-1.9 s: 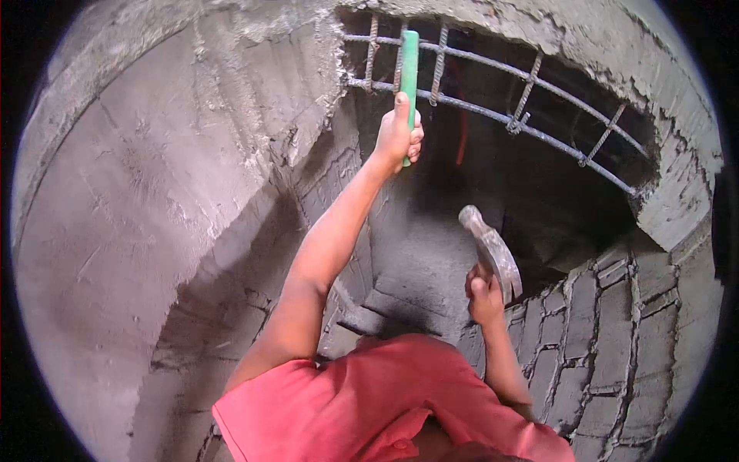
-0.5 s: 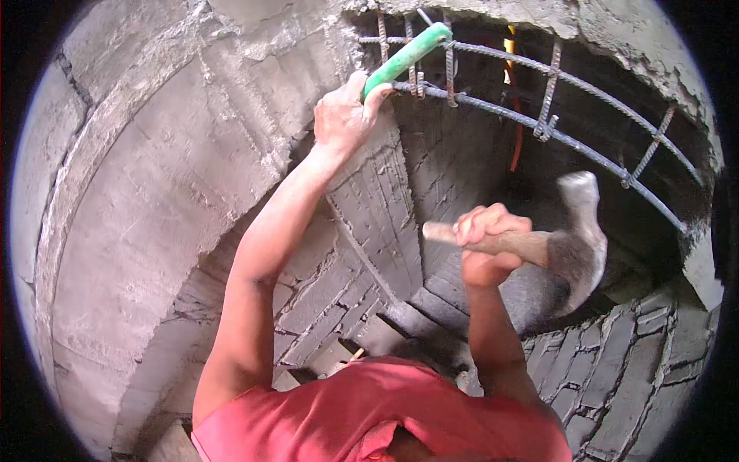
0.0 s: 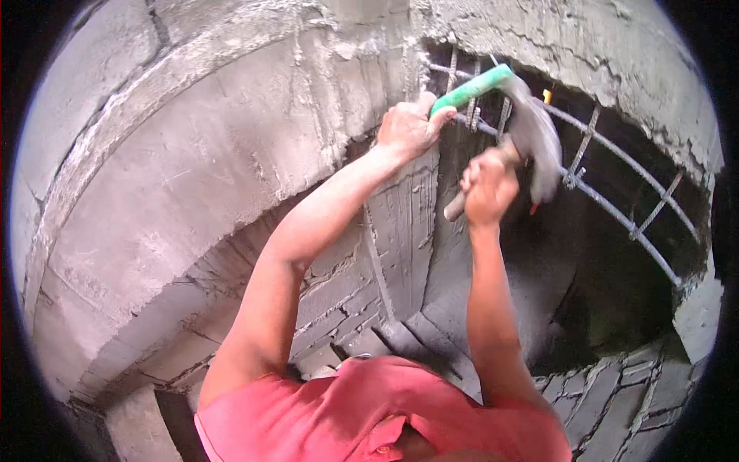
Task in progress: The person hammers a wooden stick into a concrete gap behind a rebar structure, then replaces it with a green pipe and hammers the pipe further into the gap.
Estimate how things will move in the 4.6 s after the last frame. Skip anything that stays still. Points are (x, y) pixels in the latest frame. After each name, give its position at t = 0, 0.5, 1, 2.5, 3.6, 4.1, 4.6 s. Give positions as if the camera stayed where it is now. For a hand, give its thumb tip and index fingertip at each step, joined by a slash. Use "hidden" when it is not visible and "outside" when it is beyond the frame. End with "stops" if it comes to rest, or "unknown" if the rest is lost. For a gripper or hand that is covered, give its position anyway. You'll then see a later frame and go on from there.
green pipe with a nail tip: (465, 92) (462, 92) (465, 100) (456, 84) (447, 91) (433, 80) (434, 74)
claw hammer with wooden handle: (514, 152) (546, 221) (534, 220) (526, 102) (519, 132) outside (450, 25)
left hand: (450, 108)/(432, 105) (450, 106)/(428, 104) (454, 118)/(440, 118) (445, 101)/(454, 116) (431, 110)/(456, 133) (419, 88)/(435, 121) (422, 83)/(436, 113)
right hand: (493, 158)/(480, 161) (520, 193)/(502, 178) (522, 239)/(502, 214) (485, 109)/(486, 130) (505, 162)/(515, 158) outside (458, 33)/(488, 28)

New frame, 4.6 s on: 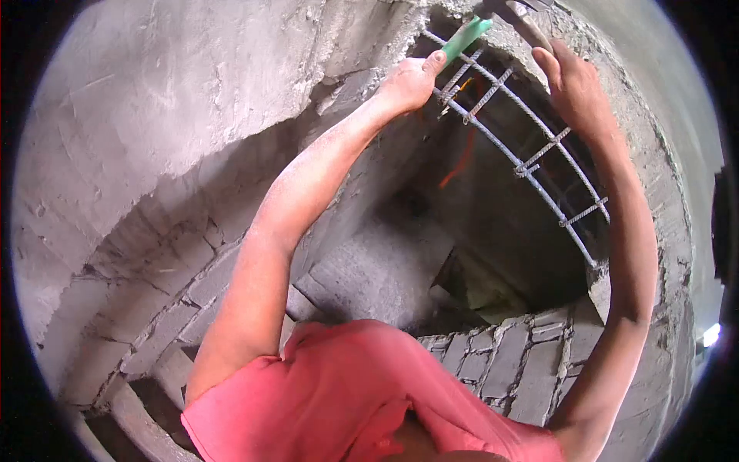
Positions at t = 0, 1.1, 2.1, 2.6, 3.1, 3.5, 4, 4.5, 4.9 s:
green pipe with a nail tip: (454, 46) (453, 48) (458, 55) (457, 60) (476, 92) (473, 76) (469, 71) (472, 67) (459, 89)
claw hammer with wooden handle: (529, 29) hidden (538, 24) (536, 44) (553, 196) (543, 197) (538, 112) (578, 129) (508, 135)
left hand: (445, 50)/(430, 80) (449, 51)/(432, 86) (450, 63)/(439, 83) (443, 66)/(430, 86) (462, 106)/(444, 104) (465, 88)/(449, 89) (458, 83)/(445, 89) (460, 78)/(449, 88) (448, 101)/(435, 109)
right hand: (543, 44)/(554, 50) (562, 16)/(565, 16) (549, 29)/(559, 38) (540, 57)/(550, 60) (542, 203)/(523, 194) (539, 205)/(512, 190) (531, 112)/(512, 120) (564, 118)/(535, 113) (492, 137)/(480, 146)

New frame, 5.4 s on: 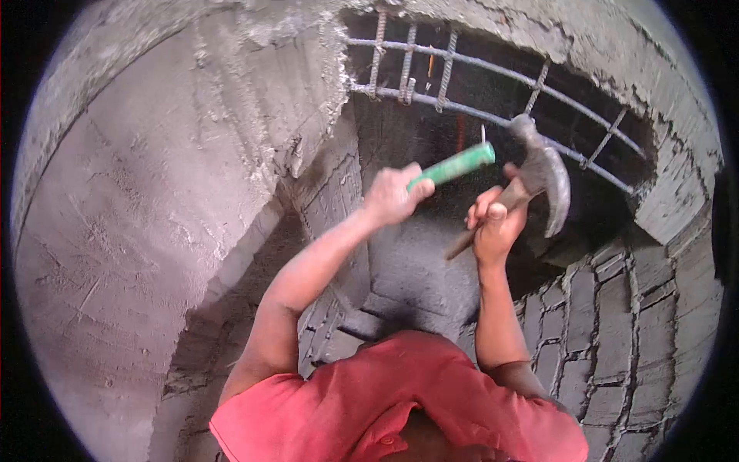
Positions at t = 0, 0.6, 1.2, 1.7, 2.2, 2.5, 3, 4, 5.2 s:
green pipe with a nail tip: (448, 170) (465, 262) (555, 262) (637, 203) (651, 181) (653, 181) (658, 177) (653, 175) (647, 176)
claw hammer with wooden handle: (517, 192) (526, 244) (621, 322) (638, 332) (643, 304) (694, 318) (706, 290) (681, 240) (676, 242)
left hand: (433, 182)/(412, 183) (462, 276)/(442, 277) (545, 279)/(534, 278) (632, 225)/(615, 218) (648, 200)/(629, 198) (648, 199)/(631, 200) (651, 199)/(636, 199) (646, 191)/(631, 193) (639, 191)/(627, 195)
right hand: (498, 204)/(499, 170) (500, 253)/(499, 241) (603, 328)/(610, 319) (623, 336)/(618, 326) (634, 316)/(623, 304) (678, 316)/(676, 289) (692, 275)/(684, 258) (663, 243)/(651, 242) (666, 242)/(653, 249)

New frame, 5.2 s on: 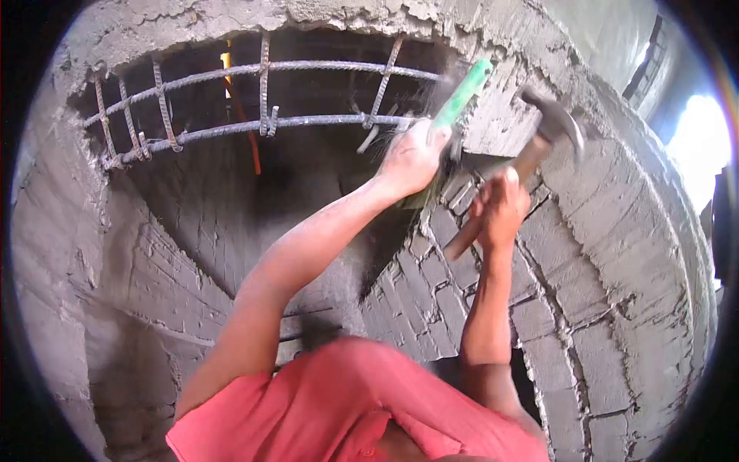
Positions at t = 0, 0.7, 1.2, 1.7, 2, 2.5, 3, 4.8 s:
green pipe with a nail tip: (456, 103) (446, 100) (453, 95) (451, 97) (443, 98) (446, 97) (443, 95) (439, 94)
claw hammer with wooden handle: (527, 162) (583, 262) (576, 234) (512, 154) (580, 254) (581, 227) (590, 234) (508, 148)
left hand: (448, 125)/(435, 134) (435, 117)/(415, 129) (442, 116)/(424, 130) (442, 116)/(426, 129) (435, 113)/(418, 129) (439, 113)/(422, 129) (435, 112)/(419, 126) (432, 111)/(413, 124)
right hand: (510, 167)/(495, 180) (574, 263)/(562, 218) (570, 213)/(552, 198) (479, 147)/(468, 162) (596, 253)/(580, 224) (579, 213)/(557, 183) (593, 216)/(575, 198) (465, 159)/(466, 166)

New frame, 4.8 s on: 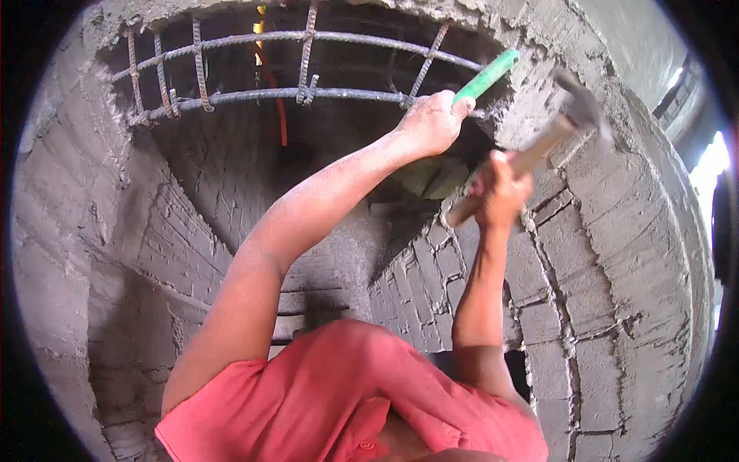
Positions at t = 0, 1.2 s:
claw hammer with wooden handle: (543, 144) (644, 266)
right hand: (501, 149)/(501, 157) (646, 224)/(639, 227)

